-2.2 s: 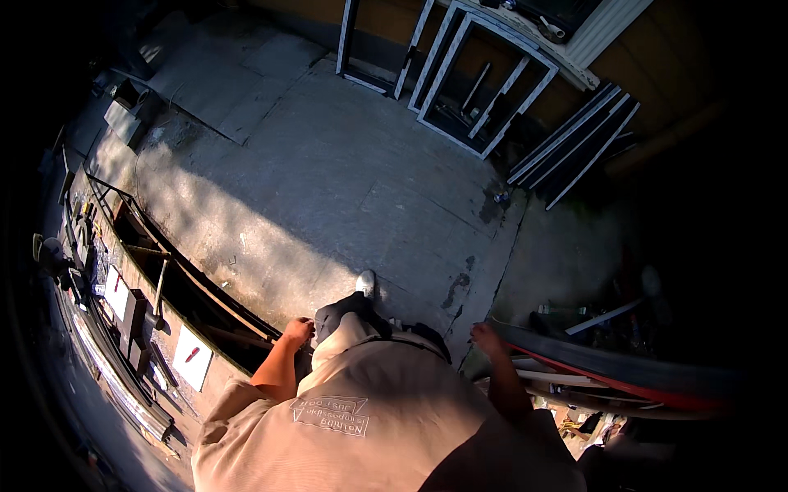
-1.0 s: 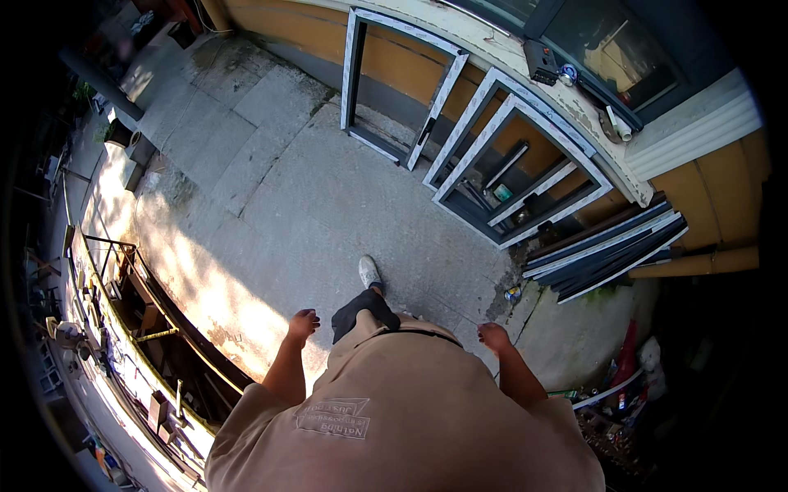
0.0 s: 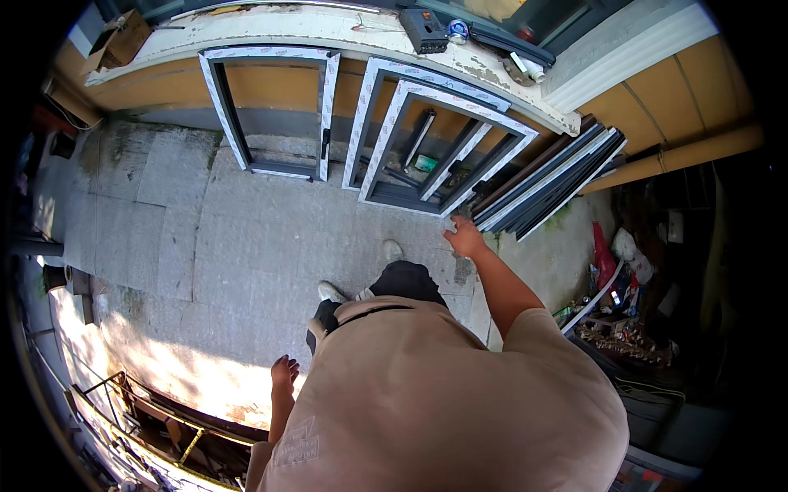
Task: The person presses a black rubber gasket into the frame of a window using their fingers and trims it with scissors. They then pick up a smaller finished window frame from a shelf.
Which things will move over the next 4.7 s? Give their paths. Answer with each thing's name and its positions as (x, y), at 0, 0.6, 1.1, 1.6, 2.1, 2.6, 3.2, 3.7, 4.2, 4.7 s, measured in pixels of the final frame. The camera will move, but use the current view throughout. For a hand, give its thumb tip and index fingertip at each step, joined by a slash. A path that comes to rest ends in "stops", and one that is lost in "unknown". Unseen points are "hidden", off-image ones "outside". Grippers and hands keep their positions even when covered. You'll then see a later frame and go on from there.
dark gray window frame with white protective film and handle: (421, 134) (421, 134) (421, 134) (410, 138) (406, 143) (402, 149) (348, 99) (271, 143) (243, 271) (286, 338)
smaller dark gray window frame with white protective film: (435, 155) (432, 154) (436, 175) (438, 213) (434, 224) (436, 220) (434, 209) (448, 175) (432, 148) (425, 146)
left hand: (285, 355)/(287, 353) (321, 289)/(320, 288) (398, 91)/(393, 92) (429, 83)/(417, 96) (422, 92)/(420, 99) (407, 96)/(409, 103) (316, 42)/(331, 54) (200, 108)/(220, 112) (183, 280)/(203, 268) (269, 384)/(271, 363)
right hand: (443, 232)/(454, 219) (465, 125)/(472, 105) (470, 156)/(473, 142) (462, 212)/(464, 184) (460, 221)/(460, 193) (460, 212)/(460, 186) (462, 202)/(461, 175) (462, 162)/(465, 137) (462, 124)/(466, 103) (460, 114)/(462, 92)

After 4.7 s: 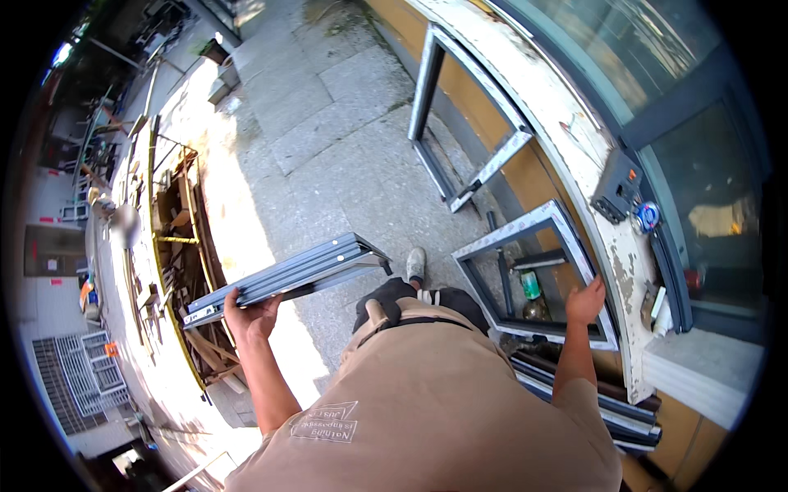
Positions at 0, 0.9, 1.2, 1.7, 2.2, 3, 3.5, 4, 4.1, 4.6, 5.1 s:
dark gray window frame with white protective film and handle: (289, 276) (298, 401) (287, 428) (233, 464) (218, 480) outside outside (194, 475) (191, 471) (164, 446) (135, 418)
left hand: (233, 288)/(251, 280) (272, 413)/(278, 400) (270, 447)/(274, 434) (224, 490)/(220, 477) outside outside outside (189, 485)/(192, 479) (185, 480)/(189, 475) (160, 454)/(163, 450) (131, 425)/(135, 423)
right hand: (578, 291)/(599, 277) (451, 276)/(456, 255) (335, 357)/(310, 340) (251, 406)/(243, 401) (213, 429)/(209, 427) (205, 465)/(201, 464) (194, 434)/(193, 428) (199, 402)/(201, 396) (195, 407)/(198, 400) (149, 389)/(151, 385) (167, 382)/(169, 382)

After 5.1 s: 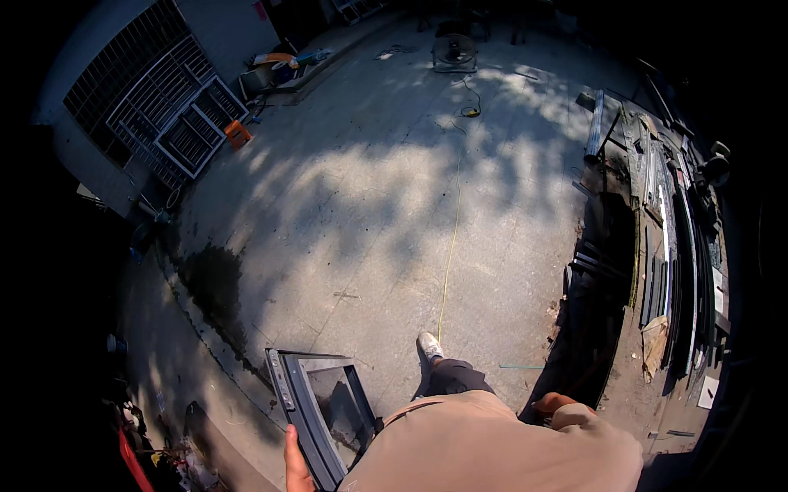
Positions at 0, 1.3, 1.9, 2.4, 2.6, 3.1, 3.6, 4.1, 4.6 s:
dark gray window frame with white protective film and handle: (325, 413) (320, 130) (336, 83) (346, 61) (348, 56) (360, 43) (368, 27) (374, 20) (382, 21)
left hand: (287, 428)/(308, 425) (298, 123)/(306, 134) (320, 77)/(325, 88) (336, 53)/(337, 64) (338, 48)/(338, 60) (351, 37)/(353, 46) (363, 22)/(363, 30) (372, 17)/(373, 23) (379, 16)/(379, 23)
right hand: (528, 402)/(539, 408) (450, 165)/(457, 173) (433, 125)/(438, 132) (434, 109)/(434, 112) (422, 63)/(428, 67) (423, 70)/(427, 75) (426, 56)/(427, 60) (411, 26)/(414, 29) (426, 42)/(426, 45)

